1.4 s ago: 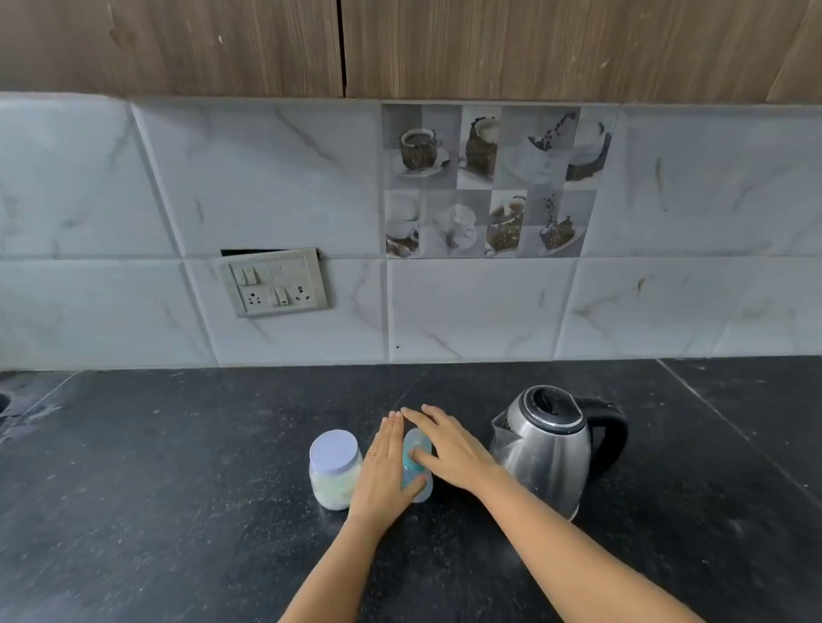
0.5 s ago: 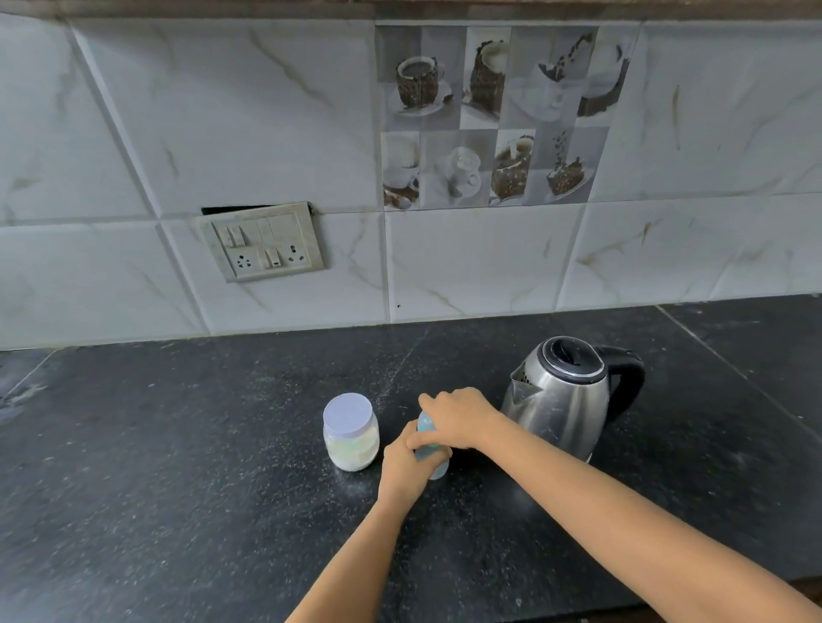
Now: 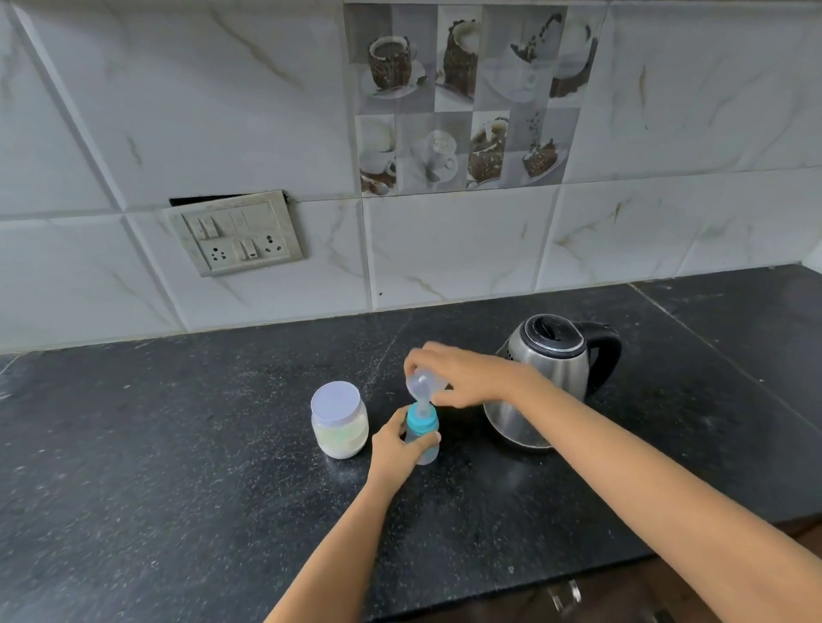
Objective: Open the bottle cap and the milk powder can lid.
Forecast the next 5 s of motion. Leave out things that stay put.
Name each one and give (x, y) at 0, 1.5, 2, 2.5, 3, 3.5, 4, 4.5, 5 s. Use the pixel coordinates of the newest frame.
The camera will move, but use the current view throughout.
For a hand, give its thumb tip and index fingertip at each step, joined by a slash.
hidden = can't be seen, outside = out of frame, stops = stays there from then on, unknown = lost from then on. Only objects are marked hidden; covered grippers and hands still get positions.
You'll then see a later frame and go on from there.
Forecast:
clear bottle cap: (425, 383) (484, 467) stops
teal bottle ring with nipple: (421, 415) (420, 421) (420, 424) (447, 388) (489, 449) (480, 455) stops
left hand: (438, 434)/(420, 408) (430, 451)/(415, 416) (436, 450)/(413, 416) (434, 449)/(413, 416) (418, 469)/(379, 431) (367, 437)/(312, 406) (361, 430)/(328, 398) (358, 437)/(336, 402) (358, 440)/(334, 410)
right hand: (433, 396)/(410, 376) (402, 435)/(422, 407) (443, 431)/(427, 405) (436, 410)/(439, 376) (485, 472)/(471, 426) (363, 405)/(371, 370) (315, 420)/(341, 389) (348, 430)/(319, 405) (360, 418)/(317, 409)

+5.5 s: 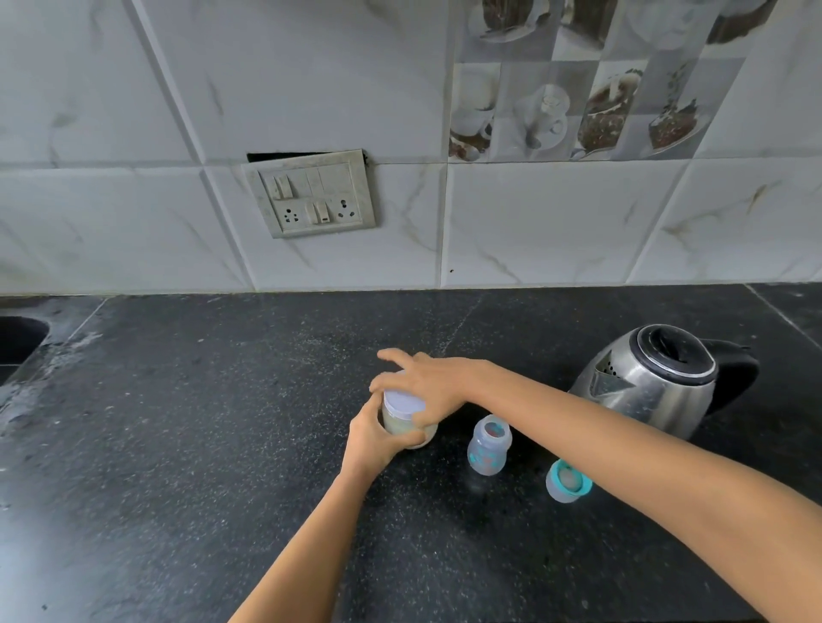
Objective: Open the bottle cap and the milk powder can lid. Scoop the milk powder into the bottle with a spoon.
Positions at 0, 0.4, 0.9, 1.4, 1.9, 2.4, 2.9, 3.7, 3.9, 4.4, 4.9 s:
milk powder jar: (410, 425) (410, 420) (411, 409) (417, 407) (413, 412) (415, 418) (415, 412) (413, 411) (410, 412) (410, 406) (407, 412)
lavender jar lid: (405, 402) (402, 392) (471, 384) (480, 393) stops
small light blue scoop: hidden hidden hidden hidden hidden hidden (426, 397) (423, 398) (427, 398) (457, 372) (520, 419)
left hand: (427, 438)/(404, 390) (428, 436)/(403, 394) (433, 423)/(397, 377) (441, 430)/(410, 379) (453, 427)/(418, 379) (459, 434)/(417, 383) (445, 431)/(404, 386) (440, 428)/(400, 386) (435, 425)/(405, 386) (452, 427)/(390, 367) (511, 475)/(467, 408)
right hand: (418, 419)/(376, 386) (425, 392)/(372, 380) (469, 411)/(479, 371) (439, 364)/(438, 367) (444, 404)/(441, 391) (427, 398)/(430, 395) (443, 388)/(446, 400) (446, 384)/(448, 396) (450, 387)/(451, 395) (489, 371)/(485, 379) (553, 418)/(548, 422)

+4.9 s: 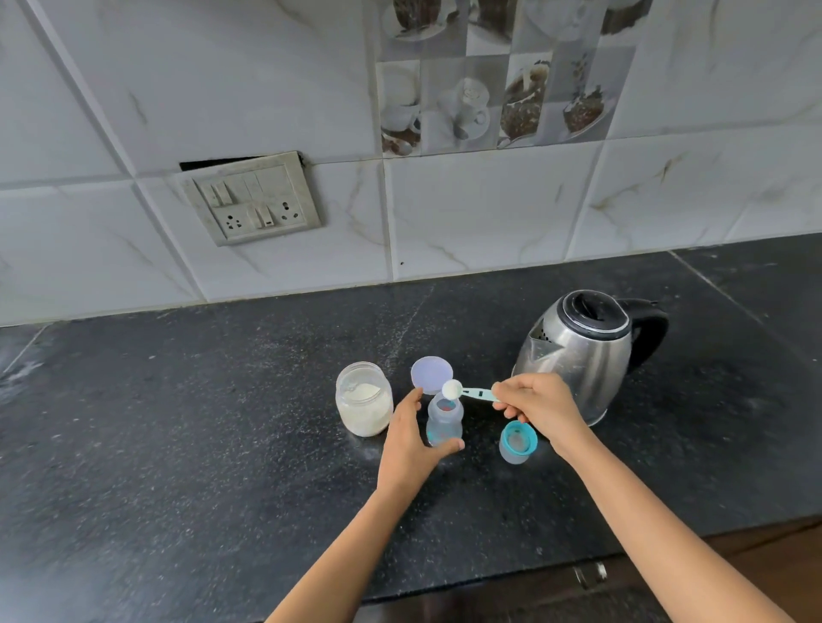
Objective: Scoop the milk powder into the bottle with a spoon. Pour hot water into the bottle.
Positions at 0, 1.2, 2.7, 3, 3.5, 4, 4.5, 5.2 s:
clear baby bottle: (444, 423) (449, 407) (440, 417) (446, 412) (455, 403) (459, 391) (459, 395) (463, 398)
steel electric kettle: (578, 353) (578, 353) (578, 353) (578, 353) (577, 359) (554, 355) (553, 351) (552, 341)
left hand: (464, 445)/(421, 389) (467, 422)/(451, 390) (450, 433)/(422, 393) (457, 430)/(436, 396) (465, 422)/(446, 389) (469, 409)/(454, 375) (470, 415)/(453, 381) (476, 416)/(455, 382)
right hand: (496, 387)/(493, 391) (476, 389)/(476, 391) (469, 316)/(472, 318) (615, 291)/(612, 288) (634, 287)/(640, 321) (577, 275)/(587, 300) (528, 283)/(565, 296) (510, 286)/(554, 283)

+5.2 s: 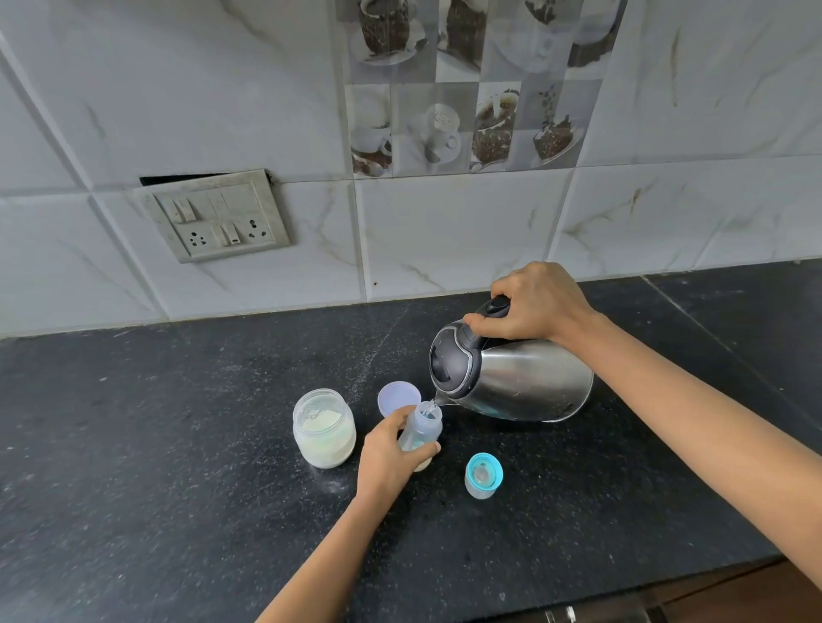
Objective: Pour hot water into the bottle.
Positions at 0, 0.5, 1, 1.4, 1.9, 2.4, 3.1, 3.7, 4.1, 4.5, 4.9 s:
steel electric kettle: (512, 372) (512, 365) (521, 355) (526, 351) (530, 340) (536, 332) (536, 340) (534, 357) (533, 377) (544, 389) (565, 389)
right hand: (469, 315)/(516, 312) (466, 309)/(518, 304) (471, 298)/(525, 294) (477, 296)/(532, 285) (477, 285)/(532, 273) (482, 279)/(537, 263) (477, 286)/(532, 270) (470, 301)/(530, 282) (497, 303)/(549, 309) (562, 298)/(574, 330) (617, 307)/(633, 338)

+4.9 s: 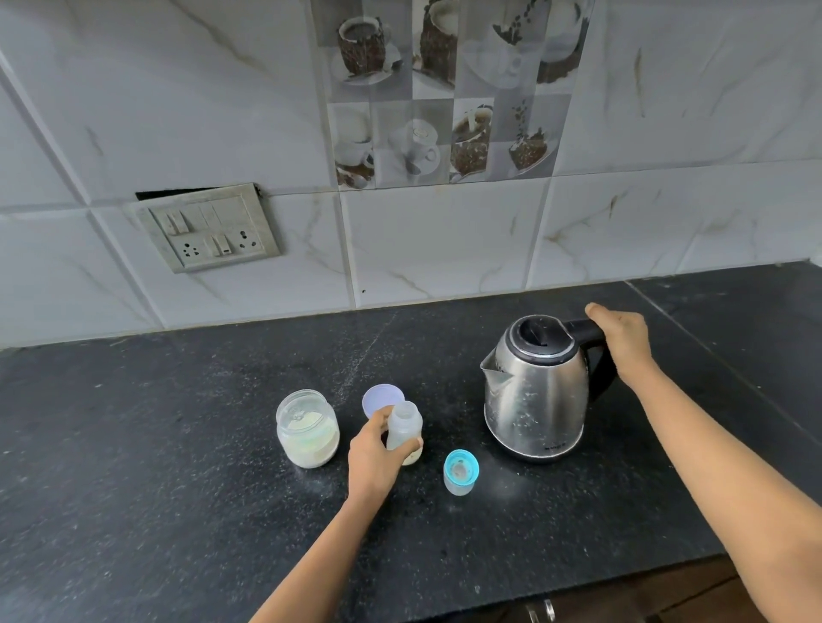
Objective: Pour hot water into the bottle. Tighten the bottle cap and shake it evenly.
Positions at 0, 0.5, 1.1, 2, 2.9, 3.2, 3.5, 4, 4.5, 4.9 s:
teal bottle ring with nipple: (461, 468) (461, 468) (461, 465) (449, 418) (393, 414) stops
left hand: (420, 443)/(399, 412) (416, 443)/(394, 412) (416, 480)/(385, 444) (442, 481)/(406, 447) (416, 442)/(402, 418) (416, 443)/(400, 415) (416, 443)/(402, 415) (412, 445)/(396, 413) (407, 443)/(398, 418) (411, 447)/(392, 414)
right hand: (585, 306)/(601, 335) (617, 321)/(625, 320) (442, 482)/(451, 448) (432, 436)/(441, 395) (380, 427)/(400, 402) (398, 426)/(411, 403) (389, 433)/(399, 400) (397, 430)/(386, 402) (387, 421)/(408, 400) (444, 513)/(443, 438)

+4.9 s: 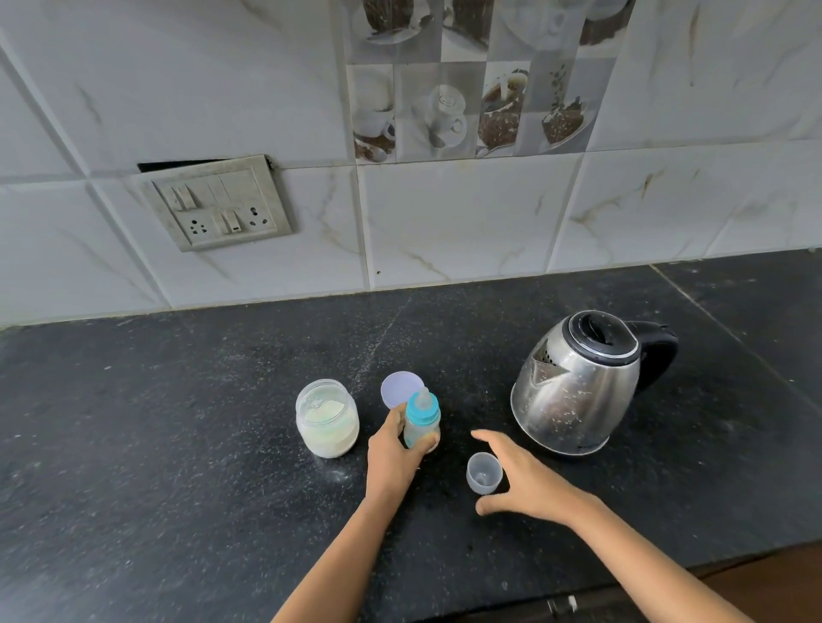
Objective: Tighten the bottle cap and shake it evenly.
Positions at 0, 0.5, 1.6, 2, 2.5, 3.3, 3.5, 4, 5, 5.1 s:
clear baby bottle: (420, 434) (422, 434) (417, 436) (415, 438) (421, 438) (447, 395) (444, 384) (468, 371) (460, 396) (453, 378)
clear bottle cap: (484, 473) (451, 389) (422, 401) (420, 401) (422, 405) (457, 335) (462, 332) (465, 313) (436, 331) (441, 325)
teal bottle ring with nipple: (423, 409) (423, 409) (423, 409) (419, 416) (422, 416) (452, 346) (456, 341) (465, 323) (442, 347) (443, 335)
left hand: (434, 440)/(415, 405) (434, 440)/(410, 405) (435, 439)/(423, 409) (431, 440)/(424, 411) (397, 466)/(381, 441) (392, 476)/(381, 452) stops
right hand: (472, 510)/(468, 432) (450, 410)/(433, 363) (420, 421)/(411, 379) (411, 423)/(411, 381) (406, 431)/(416, 377) (461, 339)/(432, 348) (467, 334)/(434, 343) (478, 324)/(432, 325) (443, 337)/(412, 320) (451, 330)/(419, 332)

